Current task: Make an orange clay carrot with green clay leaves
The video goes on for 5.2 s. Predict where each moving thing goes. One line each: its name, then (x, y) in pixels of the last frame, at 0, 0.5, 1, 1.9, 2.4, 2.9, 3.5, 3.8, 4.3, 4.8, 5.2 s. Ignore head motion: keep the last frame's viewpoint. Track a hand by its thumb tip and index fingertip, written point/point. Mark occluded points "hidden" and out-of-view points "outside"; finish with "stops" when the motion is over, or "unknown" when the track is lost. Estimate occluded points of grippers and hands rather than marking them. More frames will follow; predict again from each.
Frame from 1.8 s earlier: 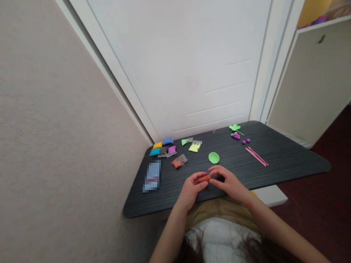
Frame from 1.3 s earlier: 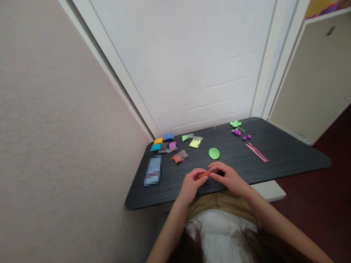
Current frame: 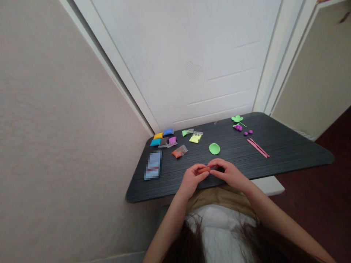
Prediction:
left hand: (208, 174)/(208, 168) (209, 174)/(208, 168) (208, 173)/(207, 167) (205, 172)/(205, 167) (204, 172)/(204, 167) stops

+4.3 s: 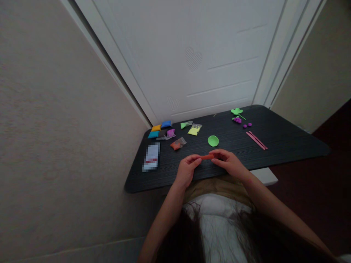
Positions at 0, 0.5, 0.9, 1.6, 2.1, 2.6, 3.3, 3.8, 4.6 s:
left hand: (201, 161)/(201, 157) (201, 161)/(201, 157) (201, 160)/(200, 156) (199, 159)/(198, 154) (200, 160)/(197, 152) stops

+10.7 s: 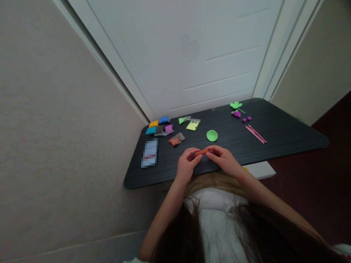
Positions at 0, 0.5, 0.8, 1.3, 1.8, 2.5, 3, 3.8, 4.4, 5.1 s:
orange clay stick: (201, 152) (195, 150) (191, 150) (190, 152) (195, 149) (194, 152) (196, 152) (197, 151) (194, 153) (190, 153)
green clay cone cap: (212, 135) (212, 135) (212, 135) (208, 136) (195, 142) (195, 147) (196, 146) (196, 145) (193, 147) (190, 147)
left hand: (201, 157)/(201, 152) (196, 154)/(195, 150) (191, 153)/(189, 150) (190, 152)/(189, 150) (198, 152)/(200, 149) (199, 152)/(200, 150) (197, 152)/(198, 148) (196, 152)/(198, 147) (196, 152)/(197, 148) (193, 150)/(193, 147)
right hand: (208, 155)/(205, 150) (211, 151)/(207, 145) (218, 134)/(217, 130) (210, 135)/(207, 133) (203, 142)/(198, 137) (201, 146)/(196, 142) (202, 145)/(199, 140) (202, 145)/(199, 140) (201, 147)/(197, 140) (198, 149)/(192, 140)

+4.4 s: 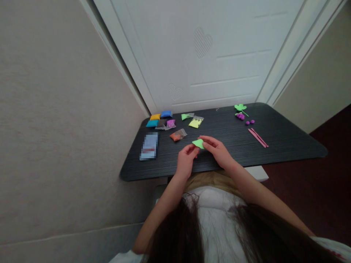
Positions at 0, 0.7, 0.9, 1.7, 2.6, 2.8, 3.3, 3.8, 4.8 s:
orange clay stick: (197, 150) (192, 150) (192, 150) (196, 144) (206, 145) (205, 146) (200, 146) (202, 148) (204, 147)
left hand: (199, 149)/(200, 145) (196, 147)/(196, 144) (195, 147)/(196, 144) (190, 146)/(193, 143) (199, 150)/(199, 144) (197, 150)/(197, 145) (191, 147)/(193, 142) stops
right hand: (205, 144)/(201, 137) (202, 147)/(197, 137) (201, 147)/(196, 137) (202, 146)/(199, 136) (204, 144)/(202, 147) (205, 142)/(201, 146) (202, 151)/(201, 142) (201, 153)/(198, 147) (202, 150)/(200, 144)

